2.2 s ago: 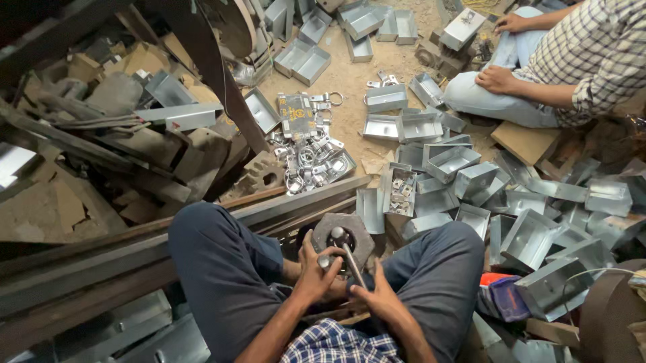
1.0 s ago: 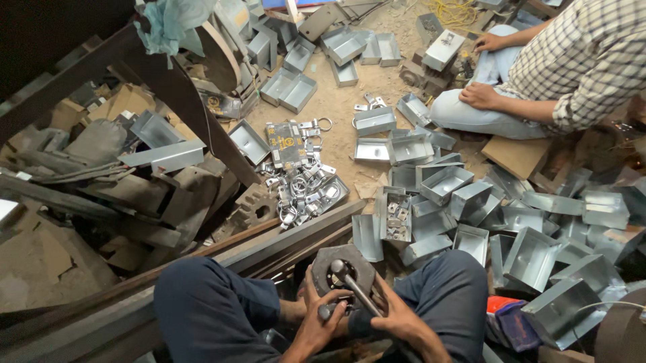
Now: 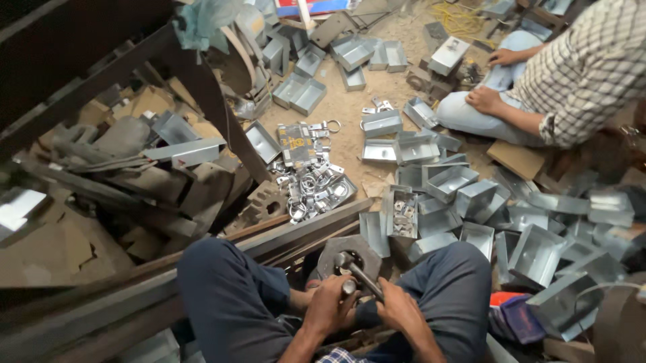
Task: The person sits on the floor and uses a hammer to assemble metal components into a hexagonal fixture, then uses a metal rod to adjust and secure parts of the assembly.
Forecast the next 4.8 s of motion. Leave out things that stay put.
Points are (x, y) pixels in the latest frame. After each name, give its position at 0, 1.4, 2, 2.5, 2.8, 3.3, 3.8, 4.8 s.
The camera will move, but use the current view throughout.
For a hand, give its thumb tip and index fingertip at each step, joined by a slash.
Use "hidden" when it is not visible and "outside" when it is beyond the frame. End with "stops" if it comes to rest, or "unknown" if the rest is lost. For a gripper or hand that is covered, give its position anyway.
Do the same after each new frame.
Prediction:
hammer: (363, 279) (368, 284) (392, 292) (383, 311) (385, 309) (507, 294) (492, 296) (477, 276)
left hand: (351, 295)/(350, 276) (357, 299)/(357, 286) stops
right hand: (374, 301)/(379, 277) (378, 306)/(379, 296) (386, 321)/(386, 316) (391, 324)/(386, 333) (388, 326)/(391, 326) (441, 322)/(443, 319) (447, 317)/(452, 311) (420, 307)/(431, 300)

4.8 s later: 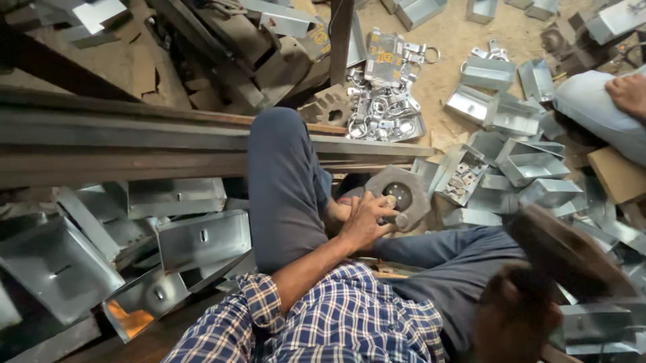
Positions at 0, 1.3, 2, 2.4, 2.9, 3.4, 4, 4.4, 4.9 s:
hammer: (555, 267) (457, 266) (452, 262) (455, 263) (456, 265) (455, 264) (456, 263) (455, 267) (453, 269)
steel rod punch: (400, 221) (368, 184) (374, 182) (379, 180) (392, 178) stops
left hand: (393, 231)/(396, 217) (347, 162)/(351, 155) (353, 182)/(356, 186) (360, 176)/(363, 177) (401, 237)/(409, 217) (394, 222)/(401, 218) (407, 225)/(407, 209) (397, 222)/(405, 209) (393, 222)/(403, 212)
right hand: (469, 265)/(483, 265) (455, 278)/(442, 283) (449, 277)/(439, 279) (452, 278)/(442, 280) (453, 280)/(442, 279) stops

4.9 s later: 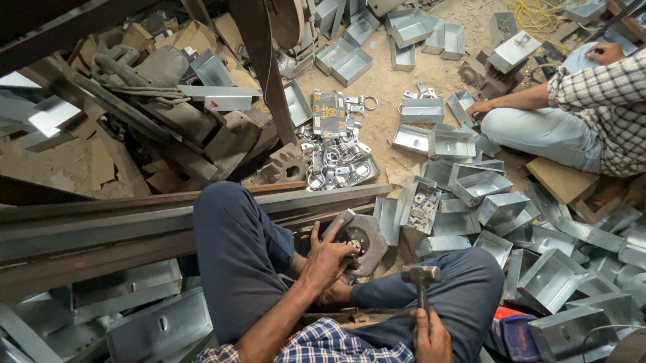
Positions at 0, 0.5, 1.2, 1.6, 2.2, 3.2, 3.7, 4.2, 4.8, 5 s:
hammer: (422, 294) (423, 287) (416, 284) (385, 265) (367, 264) (396, 243) (397, 243) (377, 251) (435, 299) (436, 297)
right hand: (423, 311)/(416, 311) (423, 305)/(414, 309) (416, 300)/(414, 305) (386, 287)/(392, 281) (372, 279)/(382, 276) (390, 269)/(400, 262) (392, 278)/(401, 261) (373, 271)/(385, 265) (434, 314)/(431, 316) (436, 315)/(427, 320)

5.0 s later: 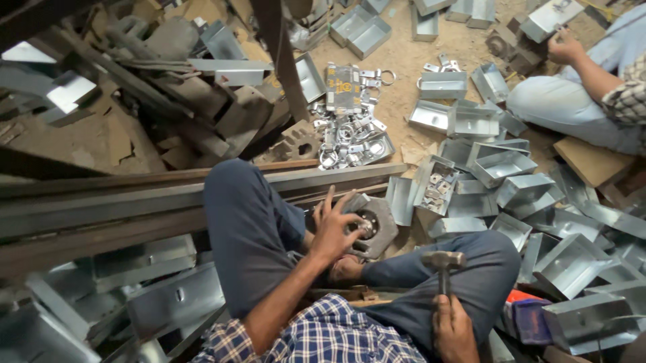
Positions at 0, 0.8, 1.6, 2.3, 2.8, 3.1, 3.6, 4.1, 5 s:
hammer: (443, 280) (432, 255) (410, 171) (414, 179) (438, 246) (453, 300) (453, 288) (417, 267) (379, 241)
small shiny metal bracket: (363, 228) (377, 195) (378, 195) (380, 200) (377, 200) (373, 185) (353, 239) (356, 245) (363, 233)
left hand: (362, 236)/(363, 226) (376, 205)/(375, 193) (362, 210)/(375, 192) (364, 214)/(375, 195) (373, 214)/(372, 197) (376, 193)/(377, 183) (355, 247)/(358, 236) (362, 250)/(329, 217) (361, 239)/(340, 230)
right hand: (442, 299)/(432, 303) (434, 272)/(435, 265) (405, 185)/(412, 197) (408, 192)/(418, 203) (434, 261)/(430, 277) (445, 314)/(435, 321) (448, 303)/(438, 310) (414, 283)/(415, 286) (376, 250)/(383, 257)

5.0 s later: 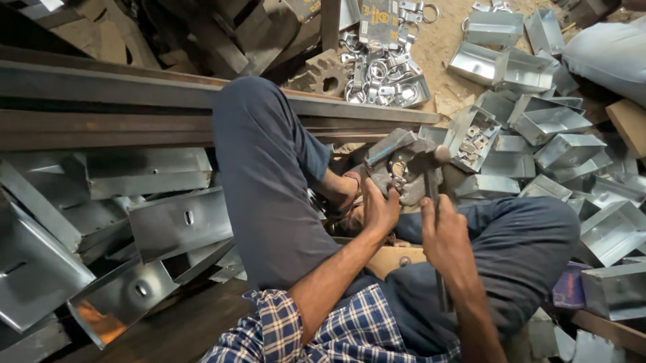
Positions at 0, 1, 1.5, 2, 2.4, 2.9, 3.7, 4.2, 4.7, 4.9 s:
hammer: (431, 190) (449, 179) (415, 195) (422, 185) (472, 172) (453, 185) (448, 177) (426, 188) (470, 222) (473, 225)
left hand: (394, 189)/(370, 177) (391, 189)/(380, 179) (367, 186)/(384, 184) (375, 178)/(385, 177) (375, 178)/(378, 186) (399, 183)/(370, 169) (398, 187)/(374, 171) (398, 190)/(369, 168) (384, 169)/(363, 152) (382, 157)/(365, 144)
right hand: (427, 198)/(431, 209) (445, 193)/(446, 198) (413, 210)/(422, 218) (424, 202)/(432, 200) (462, 185)/(462, 194) (446, 195)/(448, 205) (442, 191)/(444, 199) (431, 194)/(437, 201) (468, 233)/(455, 244) (473, 238)/(458, 247)

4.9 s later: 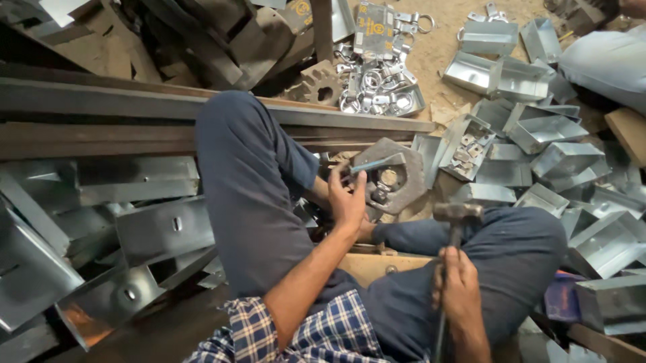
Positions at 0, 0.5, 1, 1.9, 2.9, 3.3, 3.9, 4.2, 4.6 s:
hammer: (454, 240) (430, 224) (443, 222) (493, 236) (498, 323) (507, 306) stops
steel rod punch: (376, 164) (385, 174) (383, 181) (364, 172) (343, 177) (344, 177) (343, 183) (347, 199) (352, 200)
small shiny metal bracket: hidden hidden hidden (326, 168) (350, 197) (348, 193) hidden hidden hidden
small dark metal die: (378, 196) (378, 196) (378, 196) (378, 196) (378, 196) (378, 196) (390, 201) (396, 204) (397, 205)
left hand: (363, 173)/(348, 160) (336, 167)/(351, 157) (367, 191)/(350, 181) (334, 172)/(329, 167) (344, 172)/(334, 160) (349, 172)/(337, 162) (350, 178)/(346, 176) (342, 176)/(357, 186) (340, 172)/(350, 181)
right hand: (451, 254)/(437, 262) (437, 209)/(422, 207) (466, 204)/(450, 203) (489, 236)/(473, 231) (476, 341)/(521, 312) (478, 304)/(518, 285) (397, 208)/(391, 184) (408, 203)/(410, 193) (404, 210)/(399, 198)

